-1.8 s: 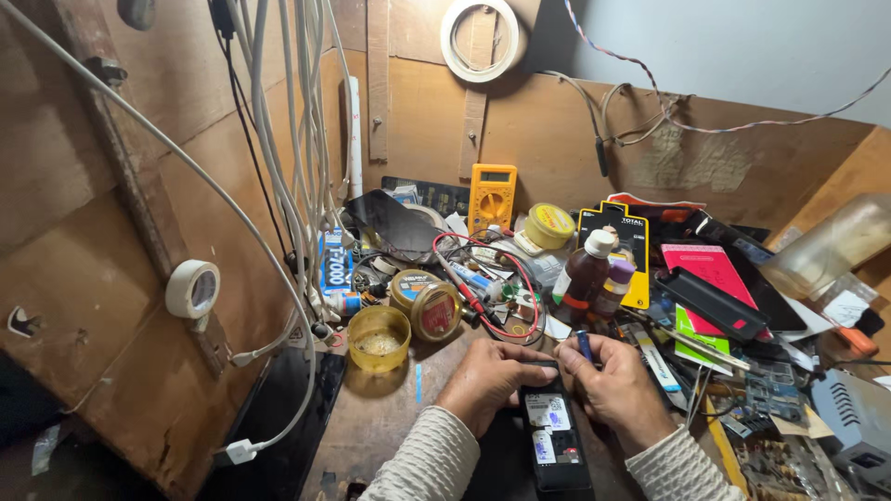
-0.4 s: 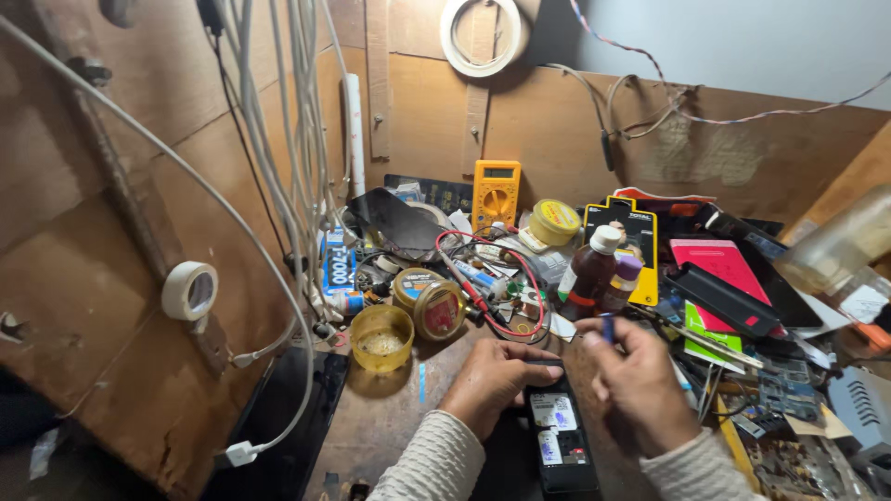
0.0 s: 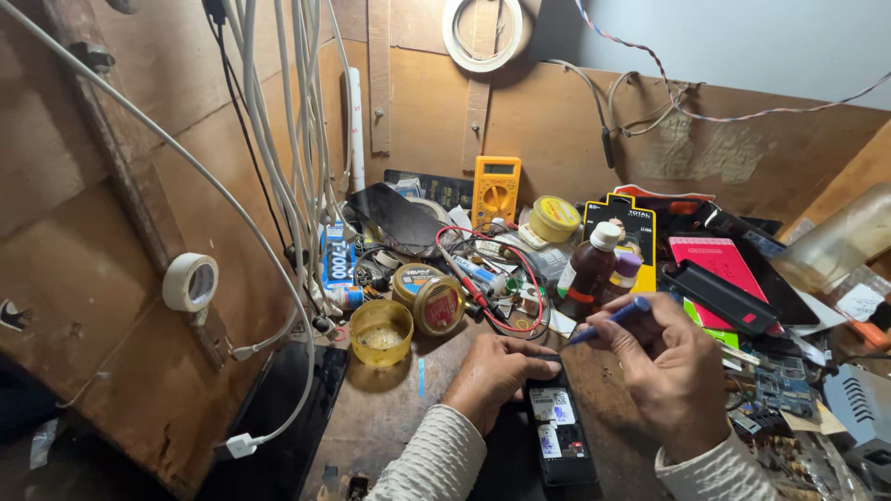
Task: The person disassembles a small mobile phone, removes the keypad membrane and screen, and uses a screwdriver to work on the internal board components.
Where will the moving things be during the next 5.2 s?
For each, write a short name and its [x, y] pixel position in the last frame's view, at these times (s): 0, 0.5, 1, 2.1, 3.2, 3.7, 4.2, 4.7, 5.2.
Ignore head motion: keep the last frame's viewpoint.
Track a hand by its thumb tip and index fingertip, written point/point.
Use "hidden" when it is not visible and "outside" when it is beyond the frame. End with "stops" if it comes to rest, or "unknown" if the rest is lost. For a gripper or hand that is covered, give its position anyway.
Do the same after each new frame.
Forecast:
right hand: [601, 321]/[608, 308] [602, 333]/[630, 305] [597, 334]/[622, 307] [576, 325]/[592, 312] [579, 326]/[594, 304] [583, 324]/[599, 302] stops

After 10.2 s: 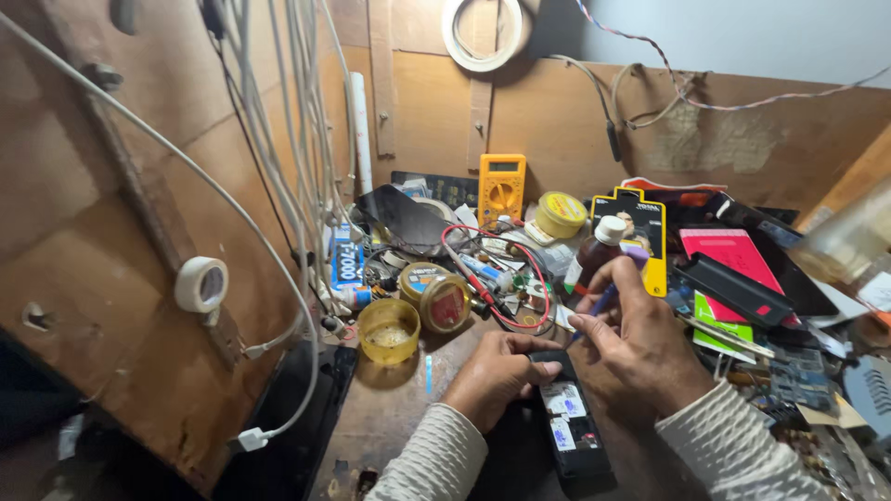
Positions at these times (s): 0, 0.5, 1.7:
small black mobile phone: [569, 416] [566, 408] [535, 408]
blue precision screwdriver: [597, 308] [646, 304] [645, 359]
left hand: [555, 369]/[561, 353] [547, 362]/[550, 334] [549, 440]/[539, 383]
right hand: [574, 316]/[592, 293] [642, 288]/[665, 260] [615, 364]/[633, 358]

